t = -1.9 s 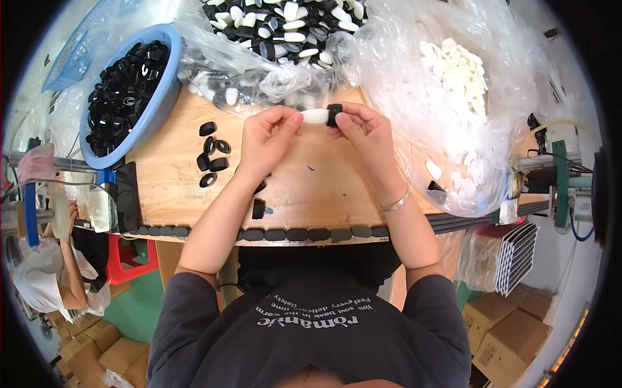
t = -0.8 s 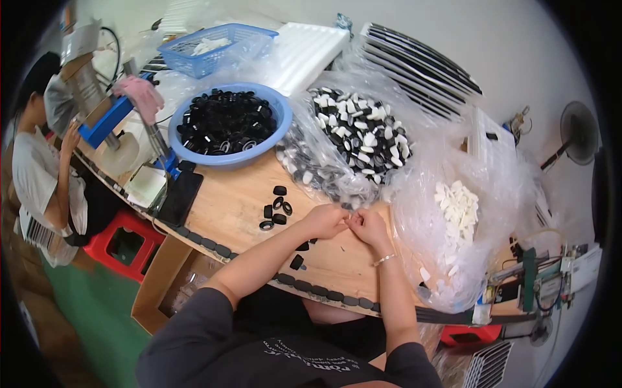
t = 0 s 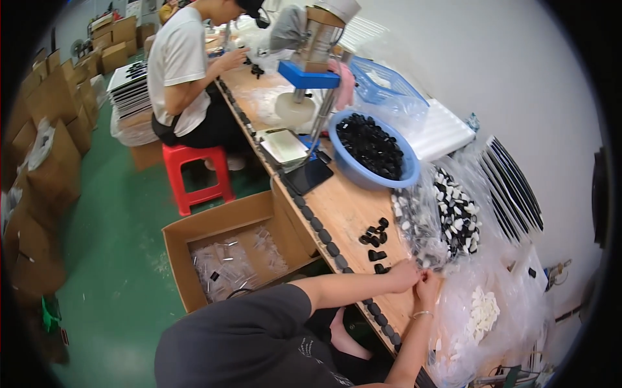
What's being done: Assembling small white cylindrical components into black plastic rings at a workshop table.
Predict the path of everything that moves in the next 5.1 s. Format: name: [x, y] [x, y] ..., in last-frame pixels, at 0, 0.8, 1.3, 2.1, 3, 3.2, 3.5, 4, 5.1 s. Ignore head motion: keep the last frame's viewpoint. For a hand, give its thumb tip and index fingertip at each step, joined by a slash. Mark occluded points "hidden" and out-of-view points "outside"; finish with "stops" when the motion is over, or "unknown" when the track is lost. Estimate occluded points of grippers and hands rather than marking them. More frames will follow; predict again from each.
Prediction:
left hand: [410, 281]/[412, 276] [412, 287]/[417, 273] [410, 280]/[419, 267] [411, 283]/[421, 270] [410, 283]/[424, 273] [409, 281]/[423, 273] [409, 282]/[425, 276] [414, 279]/[428, 266] [408, 295]/[423, 272]
right hand: [420, 275]/[420, 276] [420, 276]/[421, 280] [421, 265]/[426, 270] [420, 275]/[438, 275] [409, 284]/[423, 275] [409, 283]/[422, 277] [412, 286]/[422, 280] [420, 272]/[431, 271] [423, 276]/[424, 277]

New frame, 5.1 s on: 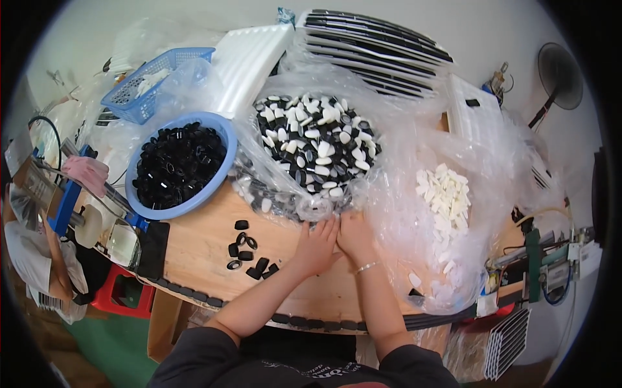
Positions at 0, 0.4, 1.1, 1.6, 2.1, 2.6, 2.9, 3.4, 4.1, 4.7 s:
left hand: [340, 254]/[336, 220] [344, 253]/[339, 221] [347, 255]/[345, 221] [339, 248]/[338, 228] [237, 366]/[237, 367] outside outside outside [244, 228]/[233, 223] [247, 220]/[250, 214]
right hand: [341, 222]/[345, 219] [342, 222]/[346, 219] [348, 221]/[349, 221] [343, 227]/[345, 225] [343, 219]/[347, 220] [339, 222]/[347, 222] [334, 227]/[342, 225] [331, 225]/[339, 223] [330, 235]/[339, 235] [407, 216]/[405, 220]

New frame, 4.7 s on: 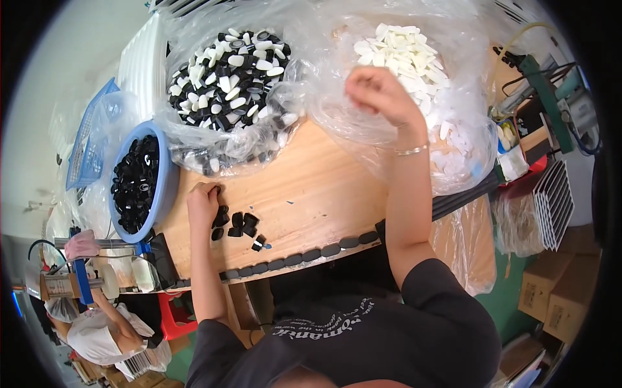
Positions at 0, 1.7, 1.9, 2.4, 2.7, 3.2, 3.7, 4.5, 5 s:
black plastic ring: [216, 190] [276, 161] [273, 162] [271, 164] [273, 165] [273, 166] [271, 164] [274, 160] [275, 154]
left hand: [214, 189]/[213, 183] [284, 170]/[278, 155] [276, 170]/[275, 155] [276, 170]/[274, 156] [278, 172]/[274, 158] [276, 173]/[272, 160] [270, 172]/[270, 155] [275, 171]/[269, 155] [268, 163]/[265, 156]
right hand: [342, 96]/[344, 102] [281, 159]/[277, 152] [282, 164]/[277, 158] [283, 167]/[277, 160] [285, 163]/[280, 158] [286, 162]/[279, 157] [285, 166]/[278, 161] [285, 165]/[278, 156] [281, 159]/[275, 151]

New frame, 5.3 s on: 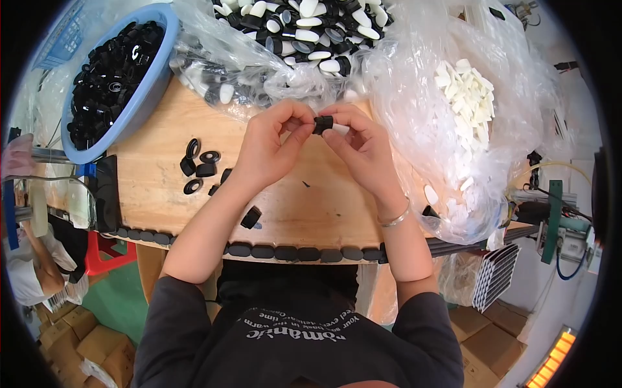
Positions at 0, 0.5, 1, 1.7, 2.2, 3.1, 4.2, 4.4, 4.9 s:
small white oblong piece: [336, 128] [334, 123] [327, 116] [320, 121] [321, 121] [317, 128] [324, 129] [319, 126] [310, 131]
left hand: [308, 126]/[309, 123] [307, 121]/[306, 119] [309, 121]/[307, 121] [315, 124]/[315, 128] [313, 124]/[313, 128] [316, 132]/[310, 133] [316, 125]/[324, 131] [312, 123]/[320, 127] [310, 134]/[320, 126]
right hand: [327, 136]/[322, 120] [328, 126]/[331, 111] [332, 123]/[339, 103] [331, 129]/[347, 115] [328, 133]/[333, 120] [331, 138]/[332, 122] [331, 139]/[334, 124] [330, 138]/[336, 123] [329, 145]/[336, 127]

